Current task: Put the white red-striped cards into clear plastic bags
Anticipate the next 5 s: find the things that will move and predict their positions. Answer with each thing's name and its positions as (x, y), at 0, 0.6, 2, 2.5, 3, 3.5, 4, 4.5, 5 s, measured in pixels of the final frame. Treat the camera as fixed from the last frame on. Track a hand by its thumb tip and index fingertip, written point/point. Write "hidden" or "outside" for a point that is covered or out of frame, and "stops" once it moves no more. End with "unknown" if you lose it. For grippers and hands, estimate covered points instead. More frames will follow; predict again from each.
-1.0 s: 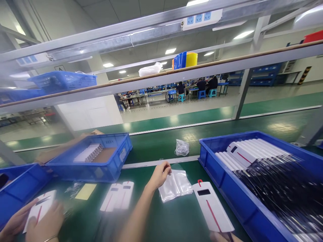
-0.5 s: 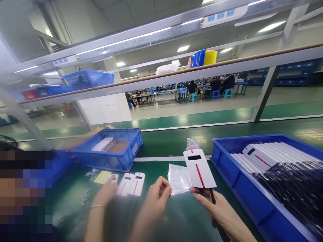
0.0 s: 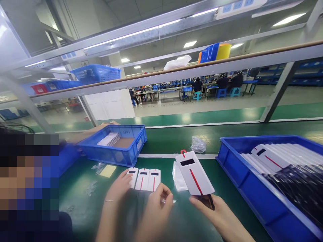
white red-striped card with black lanyard: (194, 174) (193, 179) (190, 182) (199, 175) (192, 178) (187, 185) (192, 179) (187, 176) (182, 181)
clear plastic bag: (174, 204) (185, 210) (189, 212) (192, 204) (183, 200) (190, 212) (188, 215) (191, 215) (198, 213)
left hand: (136, 183)/(135, 183) (137, 179)/(139, 177) (184, 202)/(184, 210) (183, 207)/(187, 214) (206, 238)/(197, 217) (187, 202)/(185, 205) (186, 211)/(186, 213) (189, 211)/(186, 216) (190, 202)/(191, 210)
right hand: (191, 194)/(193, 204) (190, 202)/(188, 204) (186, 205)/(186, 208) (193, 199)/(194, 202) (189, 203)/(193, 207) (190, 216)/(196, 222) (193, 207)/(197, 212) (188, 200)/(194, 207) (191, 214)/(188, 209)

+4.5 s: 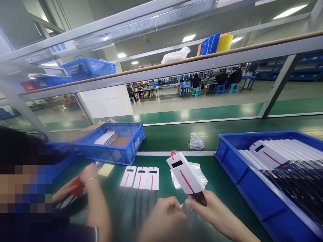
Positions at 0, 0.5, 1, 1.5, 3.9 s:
white red-striped card with black lanyard: (185, 174) (180, 179) (180, 183) (183, 175) hidden
clear plastic bag: (189, 214) (196, 213) (193, 214) (192, 220) (178, 220)
left hand: (187, 210)/(184, 215) (188, 202)/(189, 209) (184, 201)/(184, 210) (188, 206)/(185, 220) (173, 203)/(169, 216)
right hand: (186, 199)/(192, 206) (189, 213)/(186, 208) (192, 223)/(190, 215) (187, 206)/(186, 202) unknown

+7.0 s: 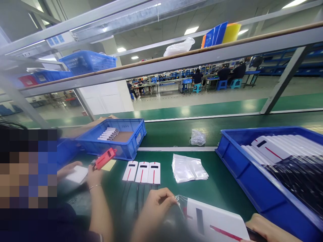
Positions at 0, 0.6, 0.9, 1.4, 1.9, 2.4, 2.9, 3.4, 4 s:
white red-striped card with black lanyard: hidden hidden hidden (184, 179) (177, 190) (191, 168) (202, 171) (212, 180) (184, 180)
clear plastic bag: (182, 214) (182, 215) (178, 207) (197, 213) (196, 221) (194, 212) (187, 203) (189, 207) (192, 212)
left hand: (176, 197)/(176, 208) (178, 197)/(178, 209) (173, 192)/(173, 202) (192, 206)/(190, 219) (185, 205)/(183, 218) (187, 198)/(186, 218) (179, 191)/(179, 213) (175, 192)/(175, 212) (185, 206)/(183, 211)

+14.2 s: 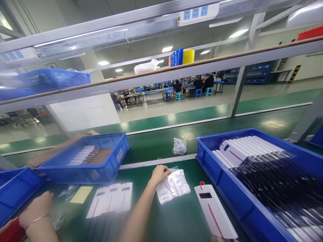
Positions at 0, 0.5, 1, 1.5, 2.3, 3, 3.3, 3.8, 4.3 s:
left hand: (171, 173)/(168, 173) (189, 164)/(189, 159) (235, 154)/(248, 153) (235, 158)/(233, 158) (240, 156)/(238, 154) (239, 157)/(236, 152) (183, 203)/(184, 201) (172, 174)/(169, 169) (168, 172)/(167, 168)

